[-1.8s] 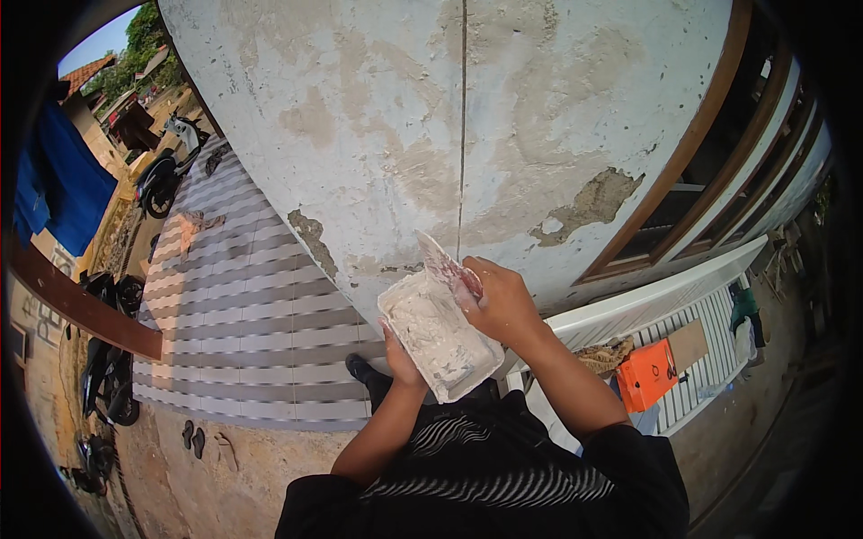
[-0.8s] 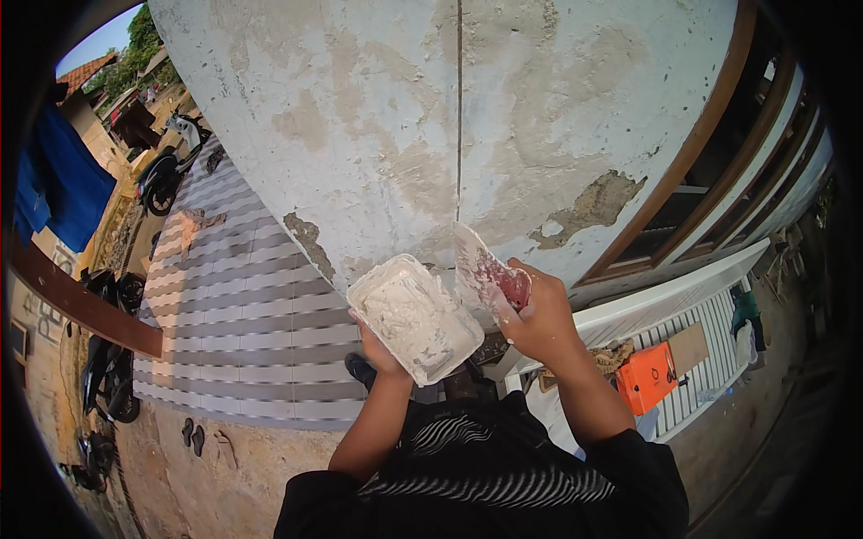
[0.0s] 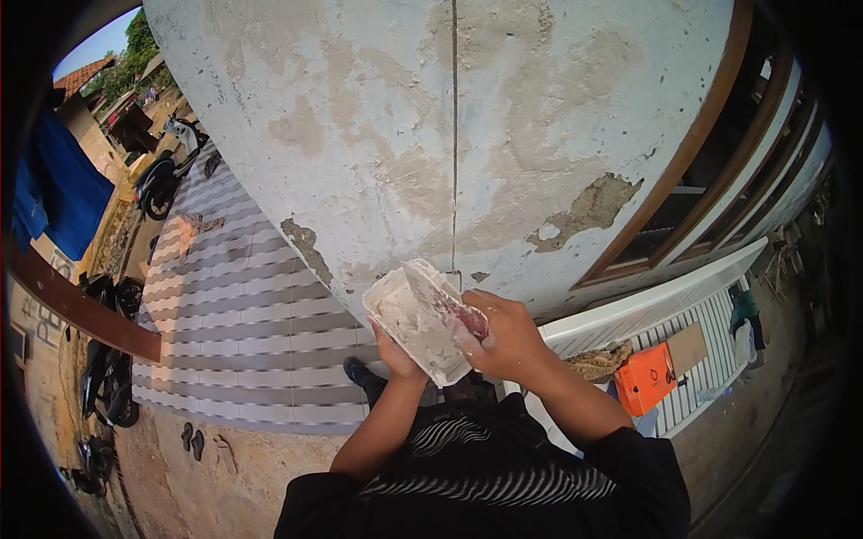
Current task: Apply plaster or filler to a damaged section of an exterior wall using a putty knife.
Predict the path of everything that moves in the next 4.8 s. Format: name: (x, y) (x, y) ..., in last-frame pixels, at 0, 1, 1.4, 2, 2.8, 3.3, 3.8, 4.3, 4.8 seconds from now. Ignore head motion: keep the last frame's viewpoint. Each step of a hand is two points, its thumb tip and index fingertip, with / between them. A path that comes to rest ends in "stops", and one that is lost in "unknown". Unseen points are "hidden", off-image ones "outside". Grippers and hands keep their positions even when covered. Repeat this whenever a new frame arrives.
red putty knife: (445, 305) (412, 299) (411, 315) (467, 286) (486, 337) (496, 332) (496, 338) (486, 329) (478, 314)
left hand: (367, 317)/(398, 281) (379, 306)/(416, 283) (380, 305)/(421, 291) (362, 307)/(398, 279) (364, 344)/(381, 301) (371, 334)/(387, 293) (377, 335)/(383, 297) (374, 341)/(372, 305) (363, 332)/(387, 297)
right hand: (461, 328)/(462, 312) (427, 313)/(432, 305) (424, 336)/(423, 317) (471, 299)/(466, 291) (493, 339)/(481, 333) (505, 343)/(493, 339) (499, 341)/(492, 331) (491, 329)/(482, 321) (492, 312)/(482, 307)

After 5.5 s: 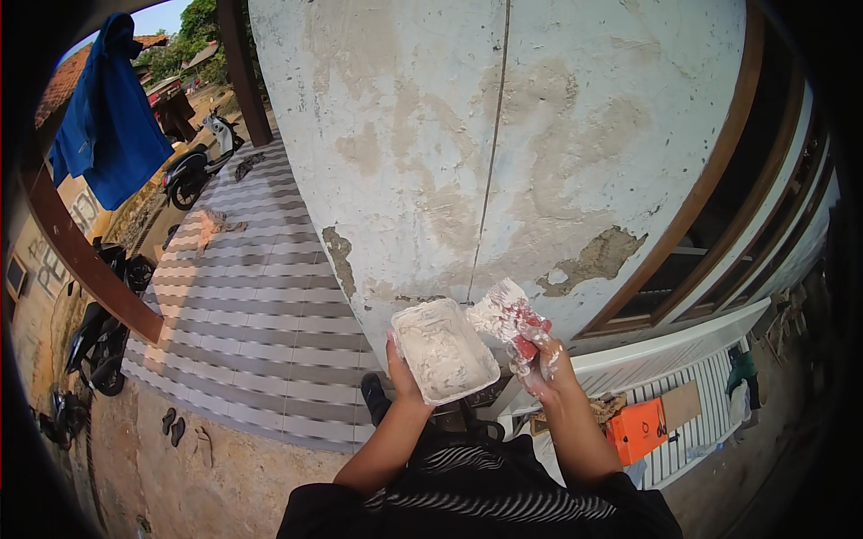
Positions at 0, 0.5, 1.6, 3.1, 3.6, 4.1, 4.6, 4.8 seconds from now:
white plastic tub of filler: (444, 350) (470, 351) (437, 350) hidden hidden (422, 351) (437, 351) (429, 351)
red putty knife: (511, 319) (560, 323) (574, 291) (556, 272) (550, 297) (564, 264) (570, 297) (569, 280)
left hand: (387, 333)/(432, 312) (426, 321)/(461, 309) (396, 325)/(425, 310) unknown
right hand: (527, 324)/(516, 321) (570, 336)/(564, 330) (555, 303)/(578, 301) (537, 291)/(556, 279) (537, 317)/(555, 301) (535, 276)/(558, 271) (557, 310)/(567, 303) (557, 293)/(568, 287)

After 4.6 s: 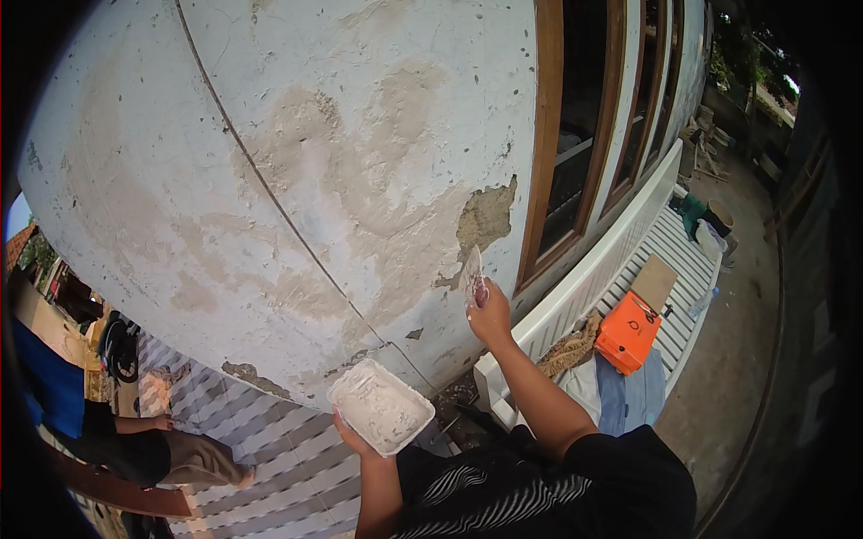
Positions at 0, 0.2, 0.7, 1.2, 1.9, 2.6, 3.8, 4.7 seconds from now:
white plastic tub of filler: (382, 407) (376, 410) (378, 403) (373, 406) (366, 410) (368, 408) (361, 415) (364, 414)
red putty knife: (476, 279) (466, 264) (426, 305) (443, 280) (452, 275) (471, 293) (431, 308) (411, 330)
right hand: (471, 299)/(477, 285) (462, 283)/(470, 270) (432, 324)/(435, 313) (431, 305)/(439, 289) (458, 274)/(457, 270) (466, 304)/(469, 301) (423, 328)/(427, 317) (416, 350)/(416, 337)

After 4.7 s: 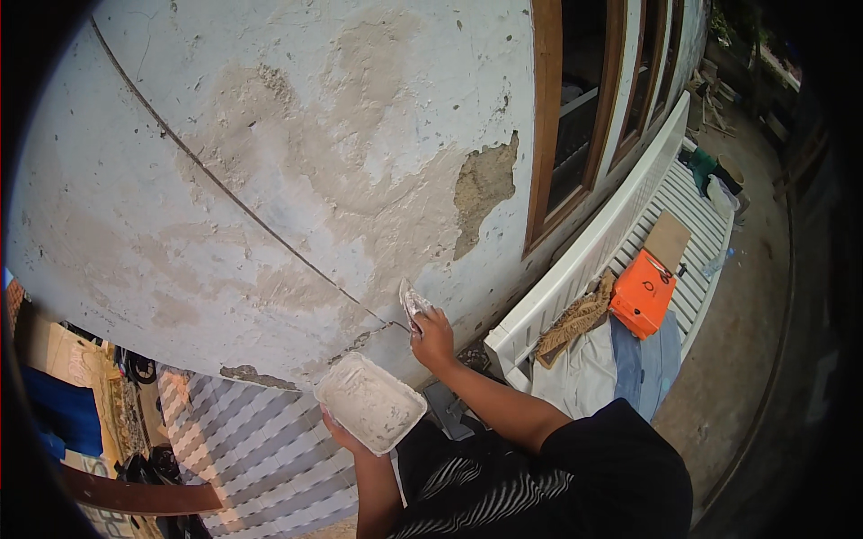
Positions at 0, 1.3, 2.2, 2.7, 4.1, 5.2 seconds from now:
white plastic tub of filler: (369, 403) (390, 397) (427, 361) (418, 354) (385, 389) (370, 403)
red putty knife: (414, 306) (467, 307) (468, 306) (452, 296) (460, 290) (470, 248)
left hand: (322, 406)/(337, 376) (336, 408)/(351, 371) (369, 370)/(390, 328) (358, 368)/(380, 316) (323, 398)/(342, 359) (315, 410)/(330, 376)
right hand: (421, 327)/(420, 313) (484, 306)/(480, 295) (476, 322)/(474, 311) (462, 308)/(457, 305) (479, 295)/(471, 288) (475, 238)/(468, 236)

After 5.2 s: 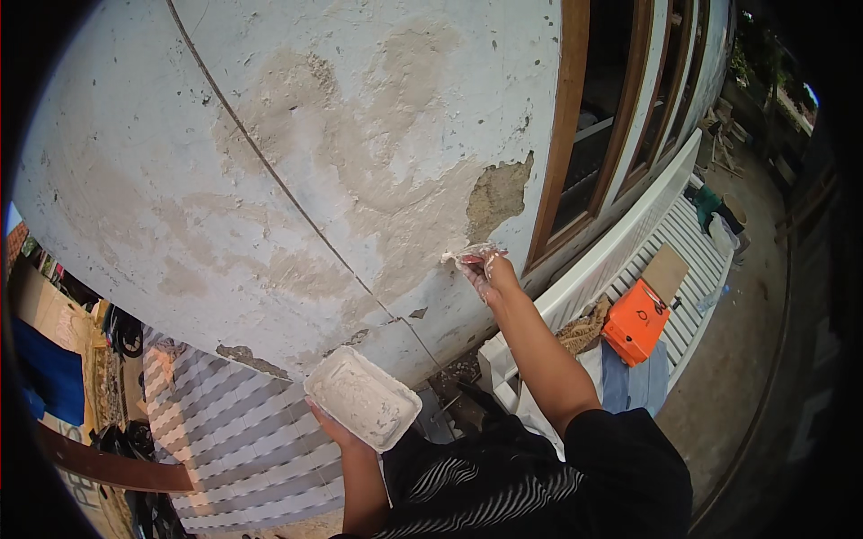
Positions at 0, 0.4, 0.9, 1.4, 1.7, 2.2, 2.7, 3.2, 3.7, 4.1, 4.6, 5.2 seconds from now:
red putty knife: (475, 259) (477, 270) (474, 251) (472, 268) (481, 251) (466, 273) (461, 307) (481, 242) (458, 274) (453, 295) (453, 237) (446, 290)
right hand: (481, 250)/(475, 247) (490, 264)/(480, 261) (480, 236)/(476, 240) (479, 255)/(474, 257) (491, 247)/(486, 246) (468, 274)/(466, 266) (465, 304)/(462, 300) (490, 242)/(486, 240) (457, 279)/(455, 274) (456, 290)/(454, 285) (461, 242)/(459, 233) (455, 290)/(451, 285)

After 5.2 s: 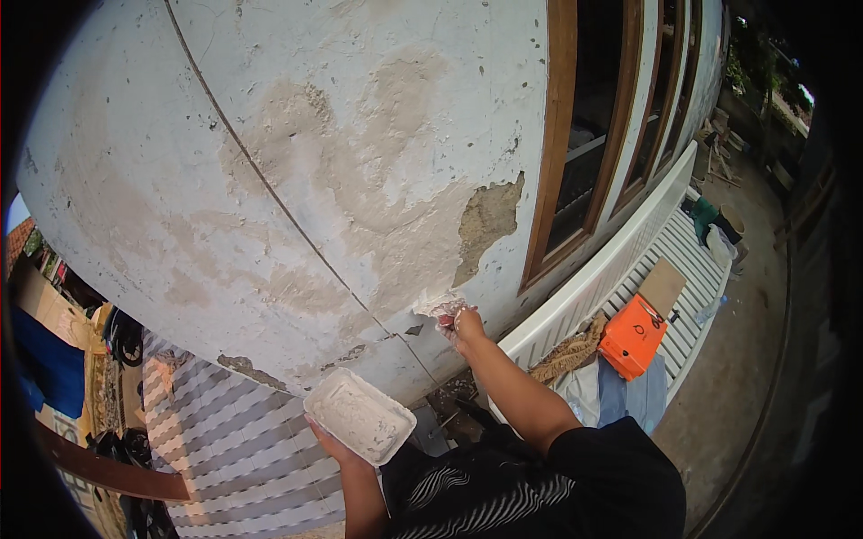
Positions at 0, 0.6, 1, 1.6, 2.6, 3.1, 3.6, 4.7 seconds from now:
white plastic tub of filler: (359, 416) (379, 406) (407, 399) (414, 398) (441, 424) (434, 416) (384, 416) (354, 407)
red putty knife: (441, 307) (486, 325) (512, 319) (464, 358) (455, 386) (455, 392) (479, 342) (413, 378)
left hand: (307, 416)/(325, 388) (321, 409)/(341, 377) (351, 408)/(367, 372) (357, 422)/(364, 363) (397, 437)/(394, 393) (390, 429)/(391, 386) (336, 438)/(343, 397) (308, 457)/(294, 391)
right hand: (450, 307)/(446, 302) (492, 327)/(486, 318) (526, 332)/(521, 317) (478, 376)/(480, 361) (470, 399)/(466, 393) (468, 408)/(459, 395) (490, 352)/(484, 343) (431, 395)/(431, 381)

